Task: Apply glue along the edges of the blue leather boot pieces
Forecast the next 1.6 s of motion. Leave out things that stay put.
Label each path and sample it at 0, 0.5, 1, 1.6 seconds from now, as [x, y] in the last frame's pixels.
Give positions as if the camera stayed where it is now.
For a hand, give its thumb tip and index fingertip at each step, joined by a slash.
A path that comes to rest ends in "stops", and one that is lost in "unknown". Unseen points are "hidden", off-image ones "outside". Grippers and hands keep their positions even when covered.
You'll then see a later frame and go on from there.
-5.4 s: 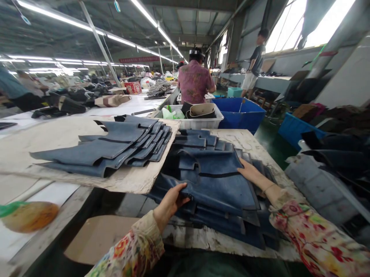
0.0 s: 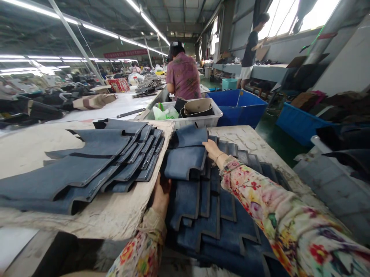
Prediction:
left hand: [163, 173]/[163, 171] [165, 176]/[165, 173] [171, 174]/[172, 175] [177, 174]/[175, 178]
right hand: [201, 142]/[198, 139] [187, 144]/[185, 141] [195, 145]/[193, 144] [195, 153]/[191, 150]

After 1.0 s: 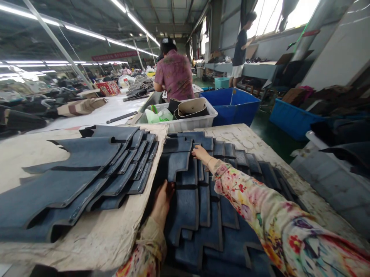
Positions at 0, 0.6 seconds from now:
right hand: [191, 149]/[189, 148] [192, 157]/[188, 154]

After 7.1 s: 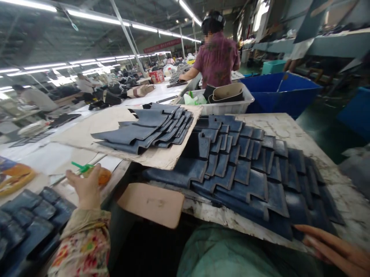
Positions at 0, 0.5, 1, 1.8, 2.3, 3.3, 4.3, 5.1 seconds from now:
glue bottle with green nozzle: hidden hidden [309, 226] outside outside [352, 159] [348, 158] [347, 158]

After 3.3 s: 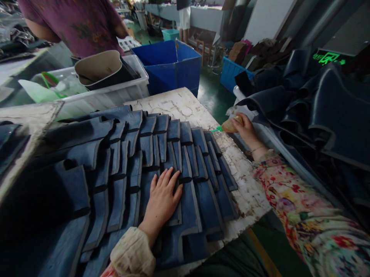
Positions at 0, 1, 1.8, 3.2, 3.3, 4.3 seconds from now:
glue bottle with green nozzle: [230, 125] [228, 125] [228, 124] [242, 146] [243, 147] [257, 167]
right hand: [232, 120]/[234, 115] [230, 120]/[231, 115] [230, 120]/[231, 115] [244, 140]/[241, 133] [244, 141]/[241, 134] [257, 160]/[252, 152]

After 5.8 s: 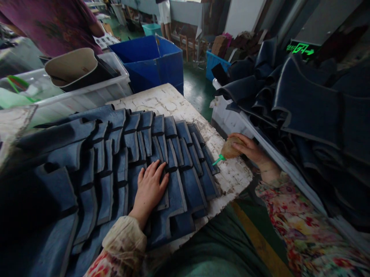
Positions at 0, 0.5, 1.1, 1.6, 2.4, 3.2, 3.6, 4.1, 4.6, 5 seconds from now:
glue bottle with green nozzle: [231, 148] [220, 134] [214, 125] [207, 117] [210, 123] [211, 129] [217, 142] [220, 144] [222, 148] [229, 161]
right hand: [231, 144]/[228, 137] [223, 132]/[222, 124] [214, 123]/[214, 116] [207, 113]/[208, 108] [211, 116]/[211, 112] [210, 124]/[210, 119] [215, 135]/[215, 130] [218, 137]/[217, 132] [222, 143]/[221, 137] [228, 153]/[225, 147]

